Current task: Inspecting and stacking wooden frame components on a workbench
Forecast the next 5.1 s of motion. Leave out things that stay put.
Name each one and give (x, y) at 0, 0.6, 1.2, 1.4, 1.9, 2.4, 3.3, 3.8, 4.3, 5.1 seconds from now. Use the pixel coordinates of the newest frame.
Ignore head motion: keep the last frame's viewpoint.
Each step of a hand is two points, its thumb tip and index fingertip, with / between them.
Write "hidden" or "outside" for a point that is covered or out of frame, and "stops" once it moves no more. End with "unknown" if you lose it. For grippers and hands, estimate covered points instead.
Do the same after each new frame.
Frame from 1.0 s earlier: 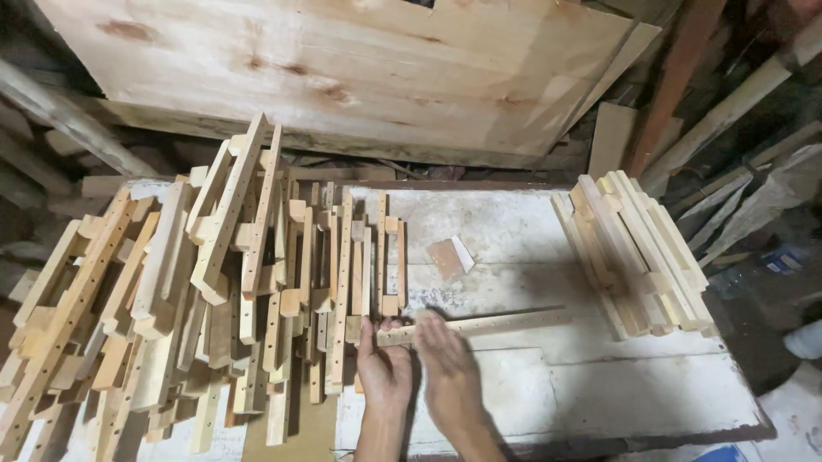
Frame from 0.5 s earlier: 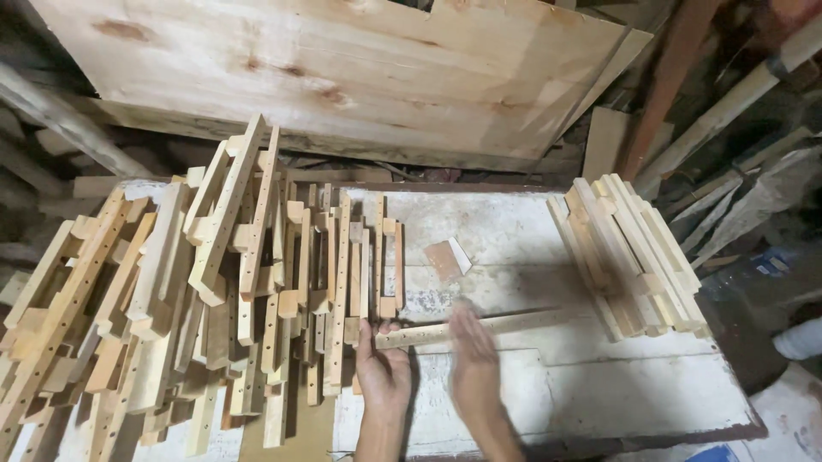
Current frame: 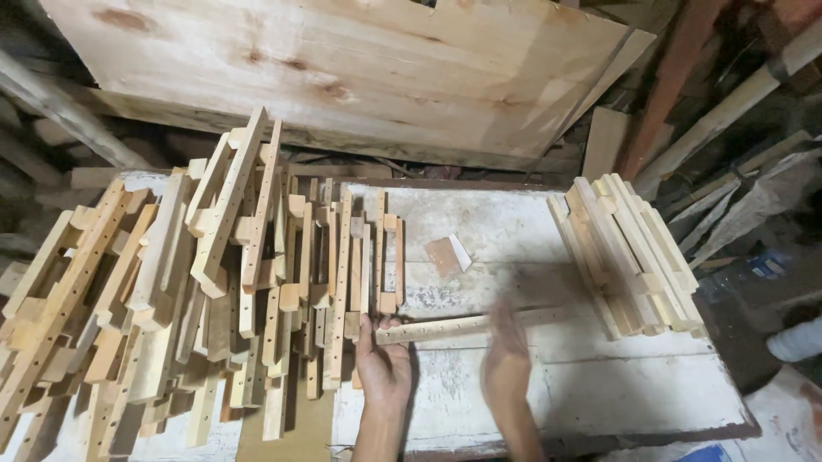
small piece of sandpaper: (501, 312) (550, 322) (555, 340) hidden hidden hidden hidden (512, 307) (484, 312) (494, 311)
left hand: (363, 317)/(372, 320) (368, 326)/(386, 315) (370, 318)/(376, 334) (373, 317)/(376, 335) (374, 321)/(376, 338) stops
right hand: (503, 331)/(493, 305) (555, 338)/(555, 312) (567, 336)/(577, 324) (547, 326)/(550, 308) (537, 344)/(523, 299) (534, 342)/(525, 301) (523, 337)/(508, 302) (523, 353)/(498, 305) (506, 356)/(471, 313) (508, 352)/(487, 309)

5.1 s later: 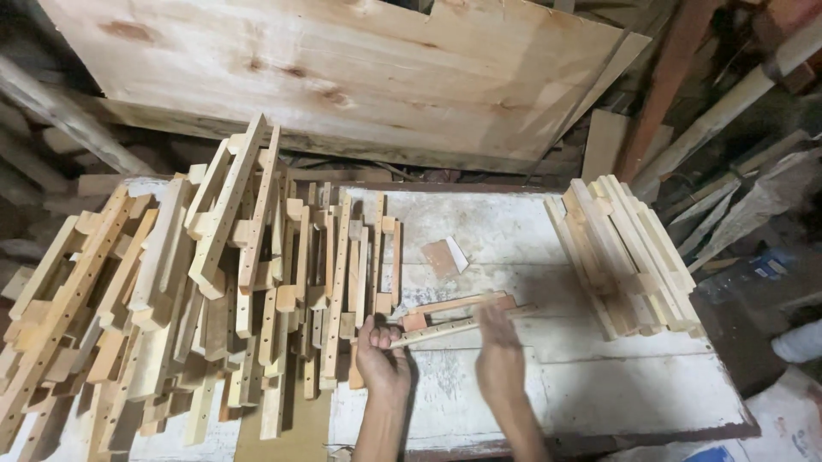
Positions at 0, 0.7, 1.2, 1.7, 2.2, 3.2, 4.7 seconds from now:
small piece of sandpaper: (491, 311) (419, 320) (412, 324) (414, 324) (416, 322) (410, 310) (436, 318)
right hand: (505, 351)/(483, 308) (455, 366)/(425, 329) (447, 369)/(416, 332) (462, 372)/(419, 328) (465, 367)/(420, 326) (431, 345)/(410, 315) (467, 354)/(440, 325)

